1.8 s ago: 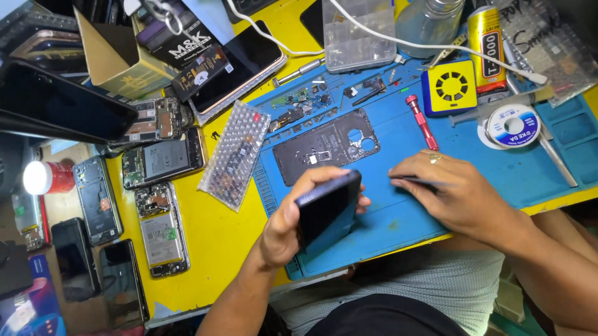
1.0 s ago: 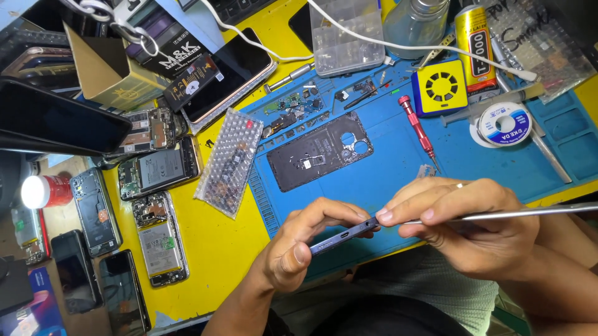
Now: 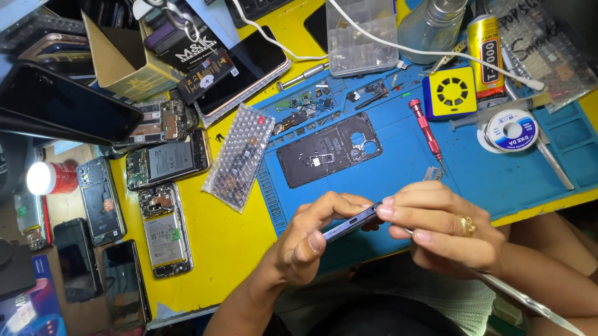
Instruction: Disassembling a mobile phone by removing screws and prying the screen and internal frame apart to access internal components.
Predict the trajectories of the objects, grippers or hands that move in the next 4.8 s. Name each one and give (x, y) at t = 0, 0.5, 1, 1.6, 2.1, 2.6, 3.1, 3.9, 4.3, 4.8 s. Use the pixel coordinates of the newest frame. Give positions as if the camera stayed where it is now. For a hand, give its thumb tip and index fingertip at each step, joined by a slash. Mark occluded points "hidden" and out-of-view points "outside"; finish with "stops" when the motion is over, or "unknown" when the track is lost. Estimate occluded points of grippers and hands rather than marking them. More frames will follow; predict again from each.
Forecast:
smartphone body with battery: (351, 225) (357, 232) (358, 241) (354, 234) (358, 230) (364, 224) (364, 222) (363, 223) (357, 222) (331, 237)
metal pry tool: (495, 283) (507, 200) (516, 278) (488, 329) (494, 283) (480, 233) (482, 217) (462, 255) (450, 272) (466, 240)
left hand: (323, 237)/(363, 217) (322, 237)/(359, 233) (341, 243)/(375, 230) (342, 234)/(365, 236) (370, 255)/(379, 214) (342, 235)/(349, 218) (338, 232)/(346, 221) (340, 232)/(342, 222) (338, 238)/(341, 224) (318, 256)/(314, 231)
right hand: (400, 240)/(416, 234) (428, 219)/(452, 206) (399, 258)/(423, 257) (373, 256)/(399, 263) (402, 245)/(429, 245) (428, 227)/(442, 223) (414, 227)/(439, 217) (410, 236)/(419, 229) (386, 226)/(405, 235) (412, 224)/(430, 225)

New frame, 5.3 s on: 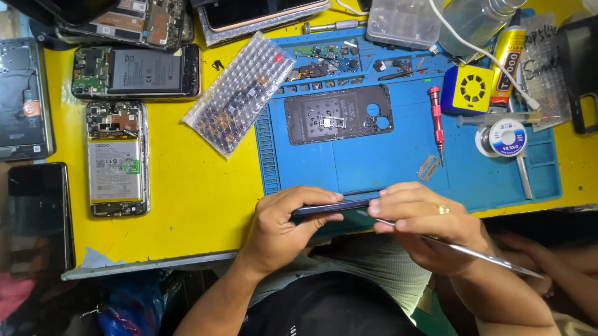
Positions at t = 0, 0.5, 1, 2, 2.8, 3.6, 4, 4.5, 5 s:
smartphone body with battery: (341, 206) (347, 207) (341, 210) (358, 184) (366, 159) (370, 90) (362, 103) (354, 117) (377, 93)
black inner phone frame: hidden hidden hidden hidden (354, 148) (369, 76) (360, 92) (349, 111) hidden
metal pry tool: (453, 245) (442, 268) (435, 259) (461, 278) (420, 77) stops
left hand: (342, 219)/(335, 201) (350, 218)/(341, 202) (346, 213)/(344, 204) (337, 202)/(331, 188) (334, 164)/(344, 148) (376, 163)/(376, 142) (353, 176)/(358, 163) (362, 195)/(362, 168) (366, 122)/(382, 56)
right hand: (382, 230)/(398, 226) (370, 232)/(384, 230) (358, 237)/(374, 233) (373, 241)/(388, 241) (414, 115)/(346, 147) (409, 75)/(339, 85) (394, 112)/(347, 77) (362, 143)/(356, 64) (354, 150)/(392, 62)

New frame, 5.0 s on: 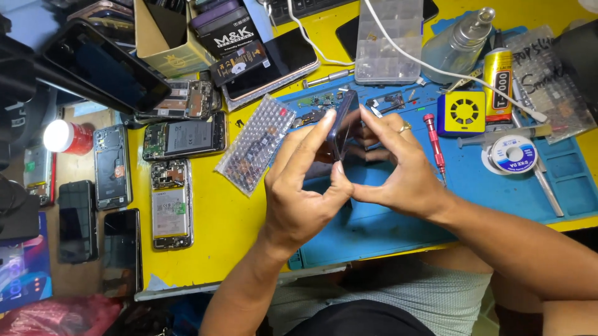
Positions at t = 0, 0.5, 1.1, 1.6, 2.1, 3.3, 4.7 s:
smartphone body with battery: (345, 138) (345, 151) (340, 158) (336, 171) (330, 189) (345, 168) (367, 156)
black inner phone frame: hidden hidden hidden hidden hidden (296, 175) (241, 144)
left hand: (333, 164)/(328, 117) (321, 161)/(320, 126) (312, 160)/(313, 134) (296, 179)/(303, 137) (304, 185)/(320, 149) (284, 139)/(302, 116) (323, 138)/(321, 140)
right hand: (343, 184)/(359, 111) (340, 192)/(355, 117) (335, 199)/(350, 122) (326, 208)/(342, 133) (329, 222)/(333, 154) (354, 187)/(334, 142) (371, 186)/(362, 137)

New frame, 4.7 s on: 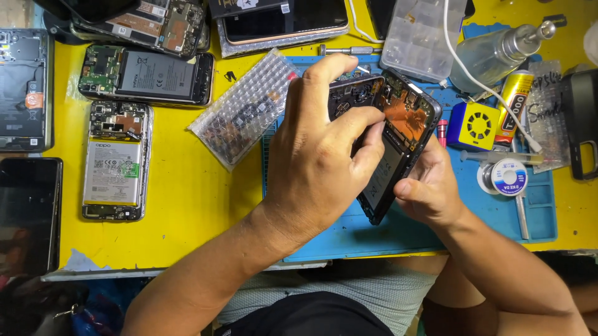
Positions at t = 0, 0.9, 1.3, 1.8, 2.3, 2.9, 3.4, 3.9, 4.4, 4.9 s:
smartphone body with battery: (397, 149) (391, 148) (393, 134) (525, 80) (453, 94) (408, 105) (325, 125) (348, 143) (351, 145) (339, 145)
black inner phone frame: (353, 101) (352, 133) (324, 147) (362, 130) (366, 146) (335, 95) stops
left hand: (373, 117)/(373, 120) (360, 113)/(366, 104) (307, 97)/(324, 92) (398, 122)/(414, 98) (398, 140)/(413, 114) (358, 92)/(386, 74) (338, 130)/(362, 106) (321, 147)/(364, 130) (325, 149)/(363, 133) (311, 143)/(357, 142)
right hand: (401, 185)/(391, 125) (397, 182)/(388, 116) (408, 154)/(384, 119) outside/(487, 46) (516, 76)/(436, 75) (450, 105)/(415, 99) (367, 119)/(377, 95) (368, 133)/(378, 126) (367, 137)/(379, 134) (365, 157)/(389, 150)

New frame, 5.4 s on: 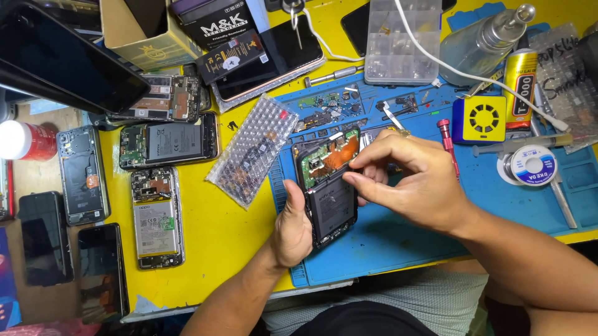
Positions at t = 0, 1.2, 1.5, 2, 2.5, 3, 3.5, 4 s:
smartphone body with battery: (330, 189) (334, 188) (328, 186) (332, 184) (404, 233) (373, 227) (367, 234) (367, 234)
razor blade: (446, 207) (446, 207) (446, 207) (446, 207) (446, 207) (456, 204) (448, 141) hidden
bubble wrap sleeve: (252, 149) (252, 149) (252, 149) (252, 149) (252, 149) (252, 149) (252, 149) (269, 130)
left hand: (288, 182)/(364, 170) (292, 184)/(357, 180) (285, 179)/(354, 166) (302, 193)/(342, 152) (391, 262)/(360, 192) (348, 256)/(313, 201) (350, 267)/(308, 232) (286, 159)/(248, 117)
right hand: (346, 179)/(354, 166) (348, 181)/(357, 173) (345, 180)/(345, 163) (359, 174)/(357, 155) (451, 176)/(456, 170) (449, 218)/(464, 193) (455, 130)/(466, 121) (424, 149)/(429, 149)

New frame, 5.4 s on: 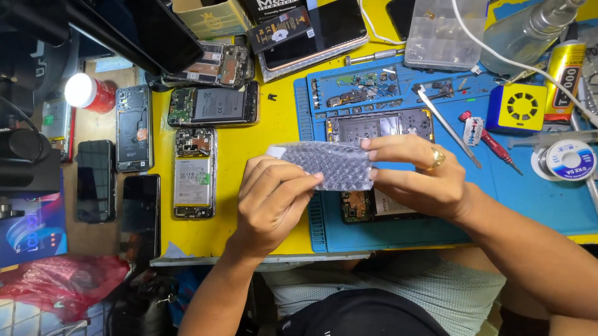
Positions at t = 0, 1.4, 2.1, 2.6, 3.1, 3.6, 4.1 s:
bubble wrap sleeve: (322, 166) (338, 183) (329, 164) (327, 166) (311, 146) (363, 95) (422, 36)
black replacement screen: (329, 166) (340, 180) (333, 161) (332, 164) (374, 121) outside outside
left hand: (319, 180)/(322, 179) (331, 160)/(333, 148) (313, 152)/(308, 141) (336, 187)/(314, 132) (309, 184)/(291, 108) (364, 128)/(340, 67) (415, 62)/(391, 32)
right hand: (371, 173)/(370, 179) (366, 165)/(365, 144) (366, 158)/(367, 135) (361, 163)/(359, 156) (419, 98)/(428, 87) (586, 31)/outside (561, 33)/outside

